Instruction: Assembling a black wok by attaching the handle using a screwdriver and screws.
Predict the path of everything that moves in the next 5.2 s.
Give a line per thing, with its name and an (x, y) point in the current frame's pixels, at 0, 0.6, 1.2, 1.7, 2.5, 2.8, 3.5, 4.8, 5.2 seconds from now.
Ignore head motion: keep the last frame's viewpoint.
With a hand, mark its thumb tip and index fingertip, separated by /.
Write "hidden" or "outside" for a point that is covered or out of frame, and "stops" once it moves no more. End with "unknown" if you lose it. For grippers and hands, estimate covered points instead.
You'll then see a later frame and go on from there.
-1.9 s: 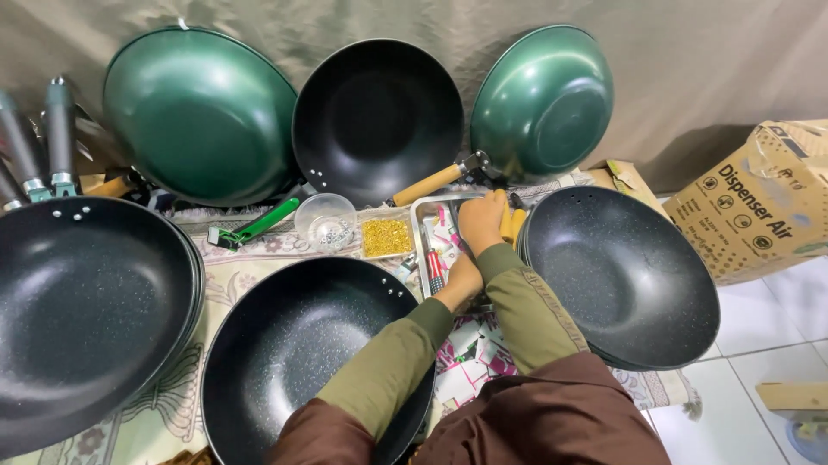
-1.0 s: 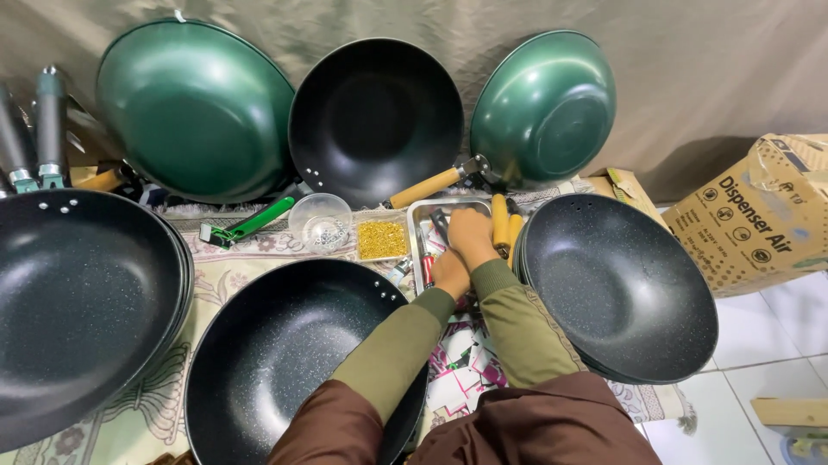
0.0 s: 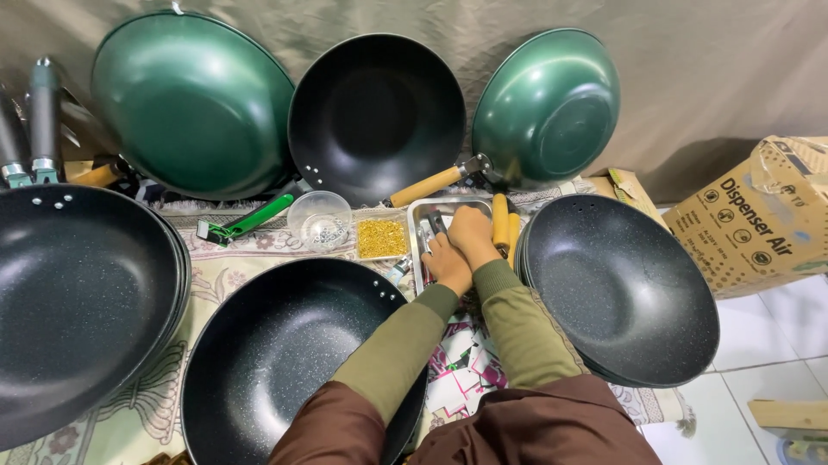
dark grey handle grip: (437, 226) (433, 238) (462, 264) (445, 245) (442, 242) (439, 238) (419, 219) (414, 227) (413, 227)
long metal eye bolt: hidden hidden (464, 239) (468, 207) hidden hidden hidden hidden hidden
left hand: (463, 250)/(456, 247) (468, 265)/(462, 248) (481, 276)/(465, 275) (463, 254)/(443, 248) (467, 244)/(446, 240) (455, 257)/(430, 238) (436, 258)/(406, 212) (396, 275)/(379, 268) (397, 276)/(380, 272)
right hand: (458, 225)/(462, 227) (459, 227)/(463, 228) (464, 199)/(456, 186) (464, 185)/(464, 152) (462, 225)/(452, 209) (455, 230)/(449, 220) (416, 210)/(422, 196) (404, 216)/(435, 188) (400, 217)/(432, 189)

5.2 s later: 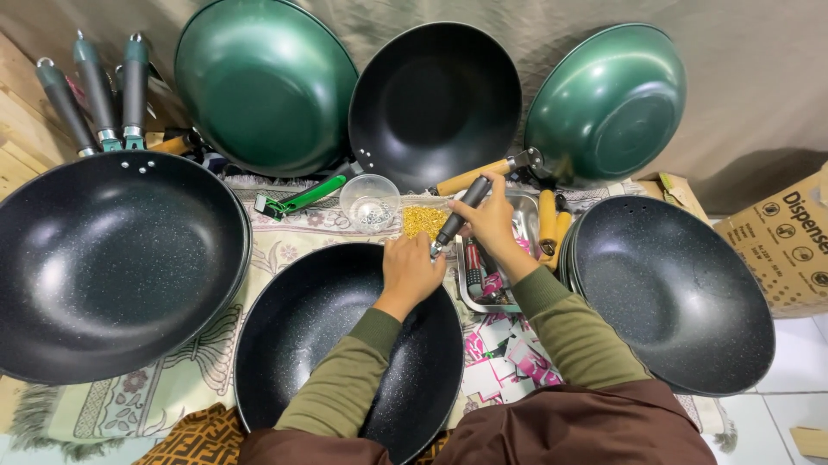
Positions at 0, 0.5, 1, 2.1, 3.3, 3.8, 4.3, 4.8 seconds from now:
dark grey handle grip: (463, 209) (462, 216) (462, 217) (460, 220) (455, 223) (451, 225) (464, 217) (447, 226)
left hand: (443, 256)/(427, 251) (444, 256)/(427, 252) (444, 258)/(427, 253) (445, 258)/(427, 254) (444, 260)/(426, 251) (447, 247)/(428, 244) (480, 235)/(475, 216) (496, 231)/(484, 232)
right hand: (452, 199)/(485, 174) (453, 202)/(485, 182) (453, 205)/(486, 184) (455, 209)/(485, 191) (445, 214)/(473, 194) (458, 199)/(472, 196) (501, 224)/(503, 222) (499, 232)/(505, 226)

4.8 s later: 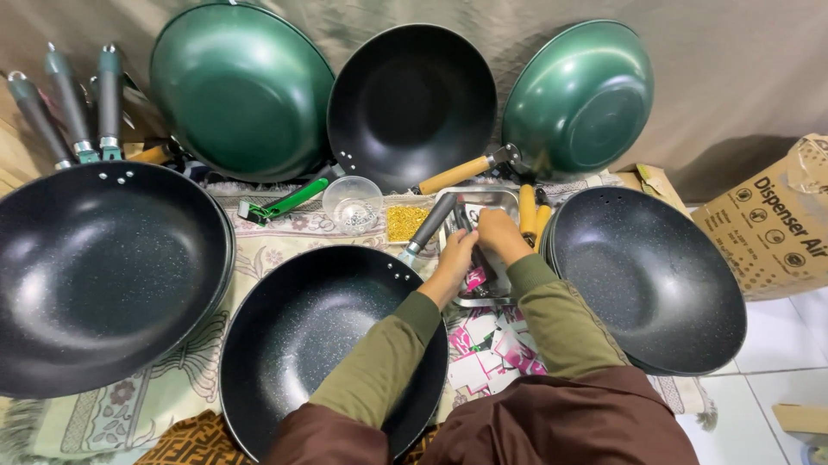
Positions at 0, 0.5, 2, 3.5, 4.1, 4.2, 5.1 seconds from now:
green handle end cap: hidden (441, 209) (357, 228) (351, 218) (357, 217) (361, 209) (532, 158)
long metal eye bolt: hidden (442, 199) (361, 217) (341, 255) (346, 257) (351, 245) (496, 168)
left hand: (476, 229)/(465, 231) (441, 255)/(433, 233) (357, 243)/(349, 227) (349, 222)/(362, 225) (343, 214)/(372, 236) (344, 217)/(375, 240) (432, 248)/(409, 238)
right hand: (481, 230)/(486, 224) (431, 219)/(440, 195) (369, 214)/(370, 207) (353, 219)/(347, 171) (355, 223)/(355, 179) (362, 217)/(364, 173) (522, 144)/(550, 143)

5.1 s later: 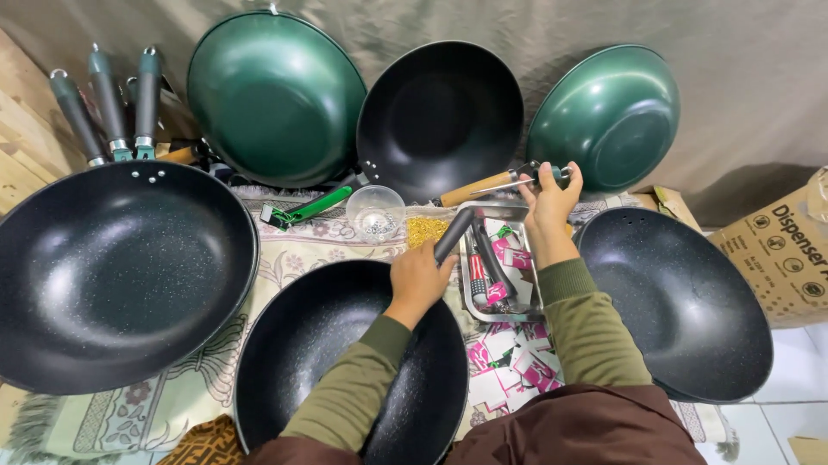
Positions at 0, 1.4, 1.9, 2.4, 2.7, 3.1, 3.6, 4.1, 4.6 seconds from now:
green handle end cap: (556, 176) (476, 203) (478, 207) stops
long metal eye bolt: (520, 183) (482, 195) stops
left hand: (455, 260)/(432, 248) (447, 267)/(428, 270) (447, 266)/(428, 270) (446, 266)/(427, 270) (447, 267)/(427, 270) (447, 267)/(427, 270) (446, 268)/(428, 270) (446, 267)/(427, 272) (451, 262)/(431, 263)
right hand: (548, 161)/(575, 162) (470, 191)/(479, 175) (477, 205)/(480, 182) (493, 187)/(483, 186) (498, 186)/(483, 189) (501, 185)/(488, 191) (494, 182)/(482, 188) (477, 191)/(482, 181) (498, 187)/(484, 183)

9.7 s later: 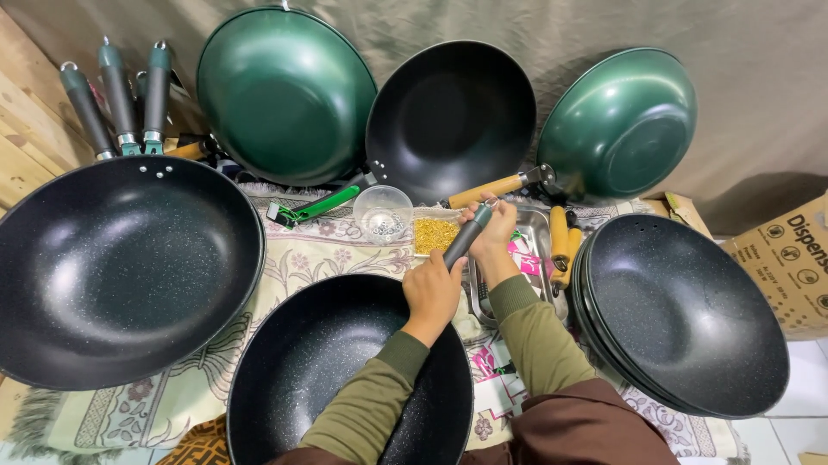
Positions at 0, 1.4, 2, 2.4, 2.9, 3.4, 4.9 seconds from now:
right hand: (503, 198)/(489, 194) (498, 200)/(483, 194) (482, 199)/(491, 196) (499, 197)/(490, 196) (502, 200)/(481, 187) (505, 196)/(485, 191) (488, 198)/(489, 190)

